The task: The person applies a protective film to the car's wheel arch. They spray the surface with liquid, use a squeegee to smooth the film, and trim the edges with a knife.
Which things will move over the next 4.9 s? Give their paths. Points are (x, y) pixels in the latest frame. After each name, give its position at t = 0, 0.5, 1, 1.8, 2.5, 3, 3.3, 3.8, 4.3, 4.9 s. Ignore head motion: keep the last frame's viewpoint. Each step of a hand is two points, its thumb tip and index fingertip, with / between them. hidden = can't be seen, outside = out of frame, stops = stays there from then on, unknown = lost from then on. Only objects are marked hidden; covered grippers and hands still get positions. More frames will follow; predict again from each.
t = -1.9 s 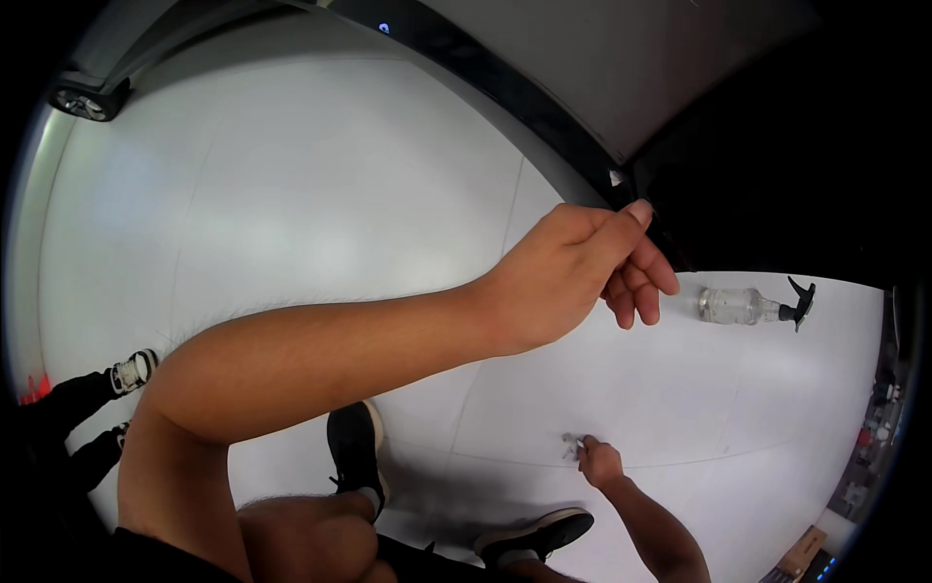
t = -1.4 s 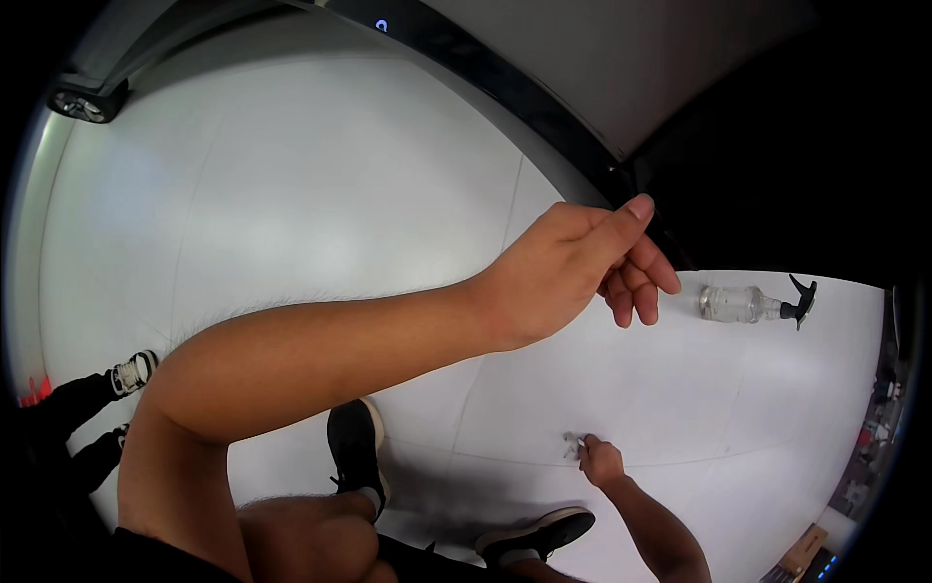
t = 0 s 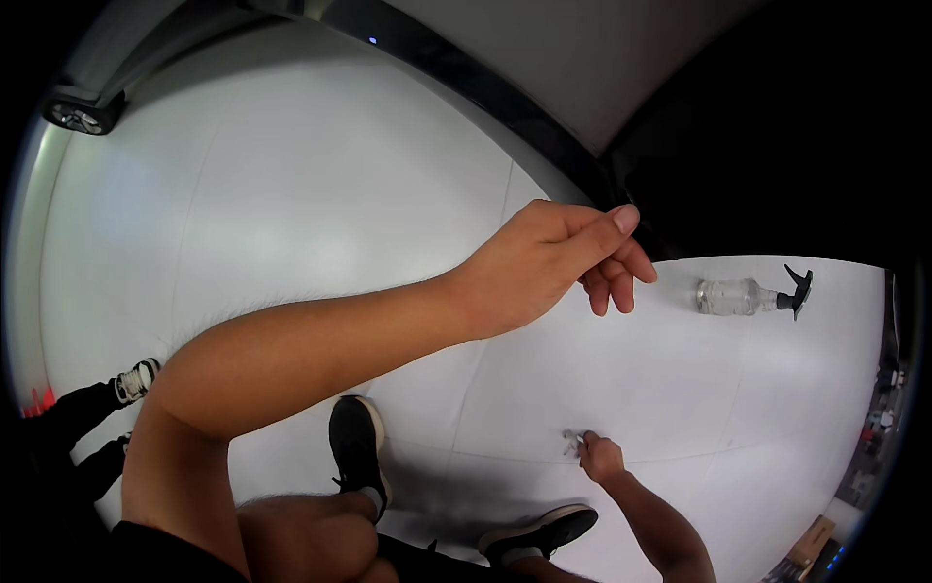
slim silver utility knife: (580, 439) (581, 435) (571, 436) hidden hidden hidden hidden outside outside outside
left hand: (632, 203)/(641, 285) (616, 196)/(566, 212) (599, 197)/(531, 191) (593, 190)/(574, 156) (570, 178)/(557, 80) (611, 212)/(572, 125) (586, 230)/(578, 130) (559, 208)/(569, 129) (557, 204)/(562, 132) (607, 199)/(580, 122)
right hand: (581, 445)/(585, 446) (581, 442)/(586, 444) (579, 439)/(583, 435) (529, 363)/(528, 359) (541, 376)/(538, 371) outside outside outside outside outside

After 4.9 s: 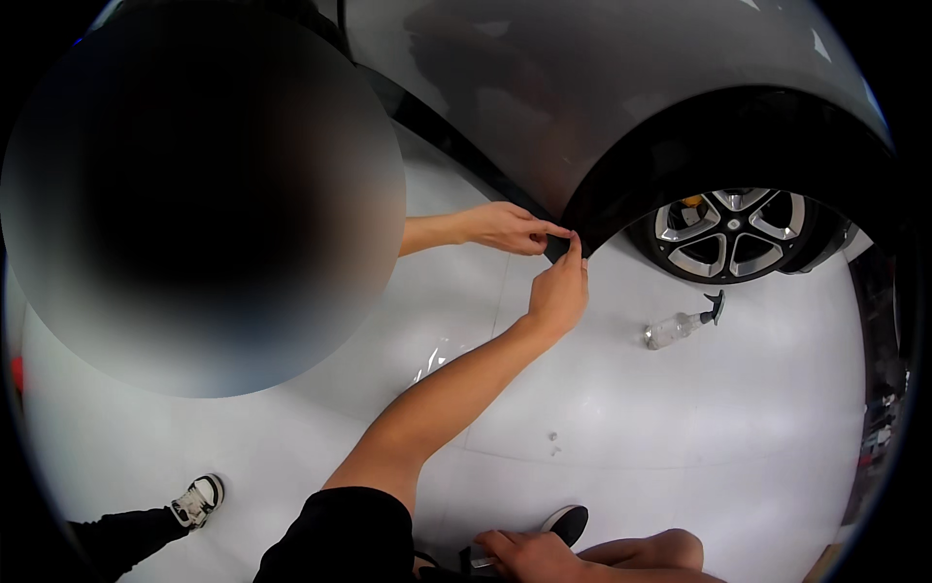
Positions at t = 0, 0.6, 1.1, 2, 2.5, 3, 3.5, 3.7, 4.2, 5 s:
slim silver utility knife: (484, 561) (480, 553) (480, 553) (480, 559) (481, 559) (483, 561) (477, 561) (471, 563) (467, 565) (502, 526)
left hand: (584, 265)/(571, 234) (606, 291)/(578, 252) (581, 273)/(564, 249) (591, 252)/(566, 234) (590, 253)/(567, 231) (590, 251)/(565, 229) (601, 343)/(590, 343) (551, 396)/(536, 388) (540, 388)/(537, 383) (532, 376)/(528, 377)
right hand: (493, 560)/(483, 540) (495, 553)/(489, 533) (496, 552)/(492, 536) (497, 554)/(492, 538) (501, 555)/(495, 539) (500, 556)/(492, 538) (497, 553)/(487, 538) (493, 556)/(485, 541) (483, 559)/(478, 545) (512, 528)/(516, 513)

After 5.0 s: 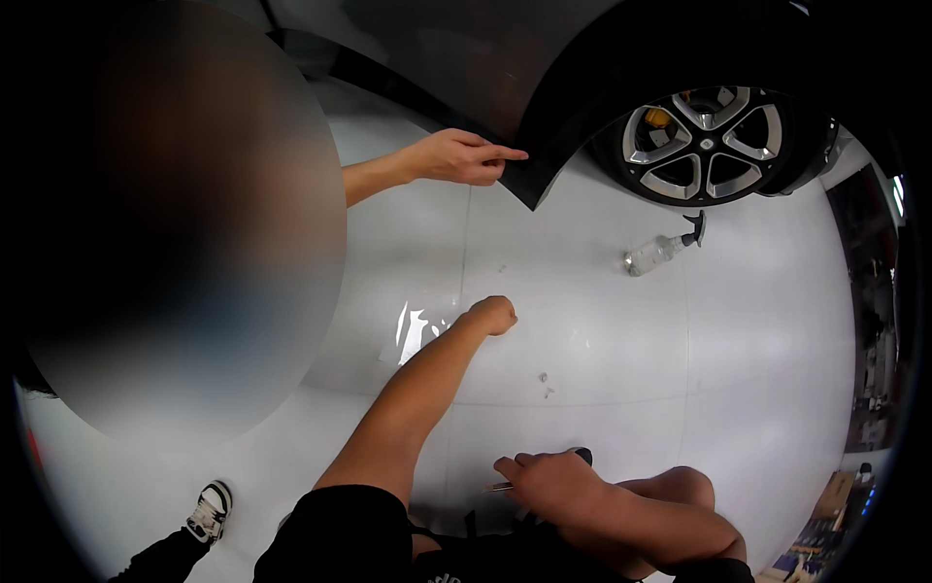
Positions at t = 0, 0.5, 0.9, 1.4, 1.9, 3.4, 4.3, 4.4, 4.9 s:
left hand: (513, 319)/(509, 319) (516, 314)/(513, 316) (556, 218)/(533, 177) (573, 213)/(540, 171) (579, 238)/(552, 189) (486, 325)/(485, 326) (493, 322)/(490, 323) (494, 322)/(491, 324) (508, 339)/(493, 335)
right hand: (514, 488)/(515, 470) (520, 497)/(511, 482) (505, 507)/(505, 484) (518, 508)/(514, 489) (505, 509)/(507, 486) (509, 512)/(503, 489) (503, 514)/(513, 494) stops

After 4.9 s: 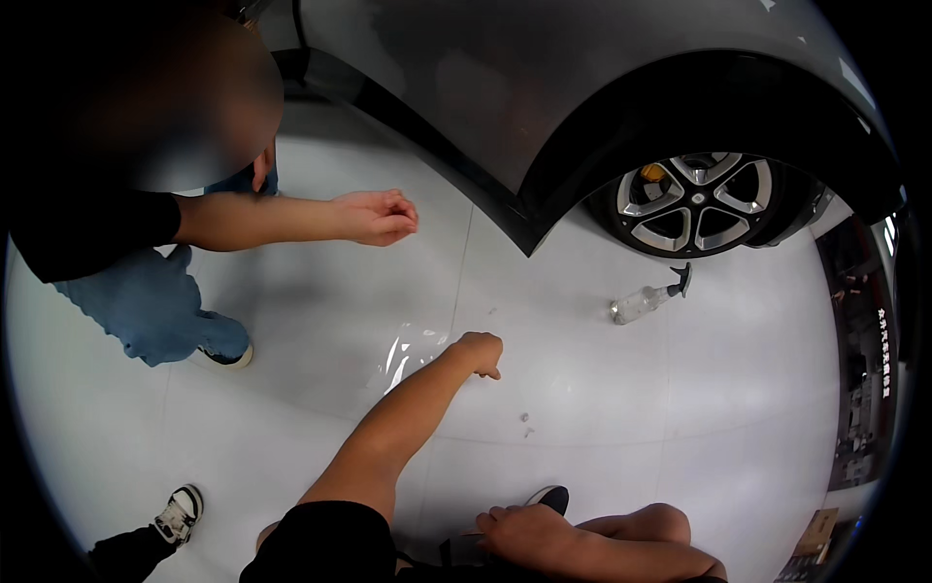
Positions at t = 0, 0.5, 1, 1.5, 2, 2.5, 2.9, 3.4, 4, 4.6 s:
clear spray bottle with gray trigger: (647, 300) (647, 300) (647, 300) (647, 300) (647, 300) (647, 300) (647, 300) (647, 300) (647, 300) (624, 298)
slim silver utility knife: hidden hidden (471, 535) (466, 541) (461, 540) (438, 541) (574, 437) (556, 427) (563, 448) (563, 448)
left hand: (493, 378)/(479, 373) (495, 369)/(488, 368) (495, 386)/(484, 381) (493, 379)/(485, 379) (457, 344)/(457, 345) (439, 340)/(450, 342) (385, 324)/(392, 321) (468, 427)/(452, 424) (400, 423)/(404, 417) (507, 470)/(496, 463)
right hand: (484, 544)/(492, 527) (484, 544)/(495, 527) (482, 544)/(493, 531) (485, 543)/(490, 533) (484, 542)/(490, 531) (468, 543)/(460, 527) (585, 441)/(583, 439) (553, 430)/(554, 428) (578, 420)/(585, 411) (610, 313)/(620, 280)

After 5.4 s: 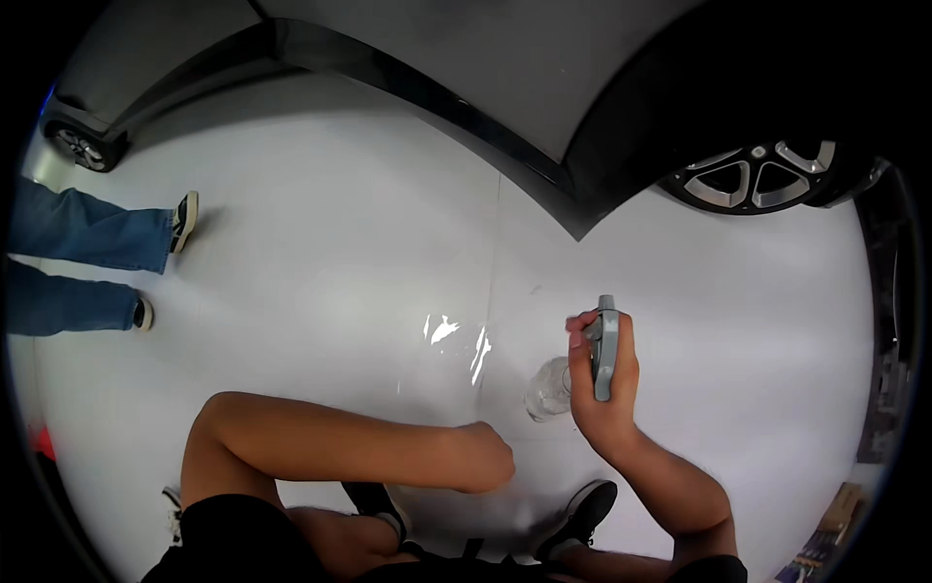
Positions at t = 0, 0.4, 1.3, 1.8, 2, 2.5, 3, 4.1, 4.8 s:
clear spray bottle with gray trigger: (568, 376) (562, 363) (594, 411) (575, 423) (566, 430) (611, 364) (607, 362) (595, 373) (628, 360)
left hand: (475, 470)/(472, 466) (561, 243)/(548, 181) (608, 218)/(575, 173) (578, 219)/(574, 165) (600, 225)/(584, 167) (610, 235)/(605, 179) (610, 238)/(597, 172) (582, 226)/(553, 233) (606, 253)/(591, 192)
right hand: (575, 342)/(587, 316) (572, 303)/(585, 302) (600, 389)/(606, 378) (575, 409)/(579, 397) (562, 416)/(566, 403) (624, 336)/(625, 320) (607, 306)/(615, 313) (603, 333)/(608, 323) (656, 321)/(662, 307)

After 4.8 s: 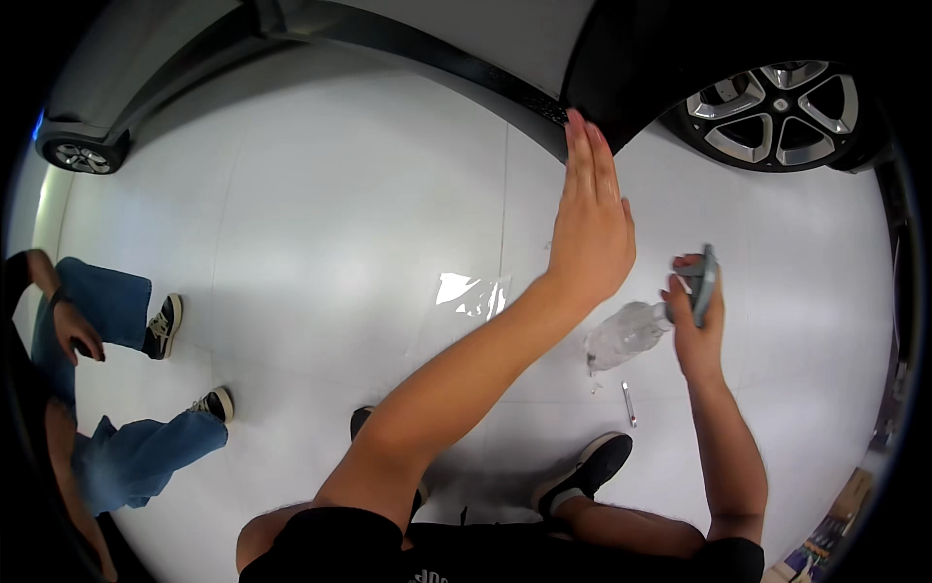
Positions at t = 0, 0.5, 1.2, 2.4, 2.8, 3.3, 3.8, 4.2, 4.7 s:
clear spray bottle with gray trigger: (647, 321) (686, 340) stops
green squeegee: hidden hidden hidden hidden hidden (590, 341) (515, 420) (574, 119) (642, 161)
left hand: (618, 201)/(596, 133) (576, 399)/(571, 395) (565, 409)/(578, 387) (556, 405)/(570, 382) (544, 401)/(557, 379) (588, 314)/(582, 296) (420, 169)/(496, 177) (494, 254)/(496, 246) (486, 316)/(484, 290)
right hand: (677, 279)/(683, 263) (681, 405)/(701, 384) (601, 534)/(599, 521) (604, 531)/(602, 516) (607, 532)/(604, 515) (576, 368)/(599, 310) (531, 412)/(530, 384) (622, 108)/(582, 95) (690, 221)/(686, 213)

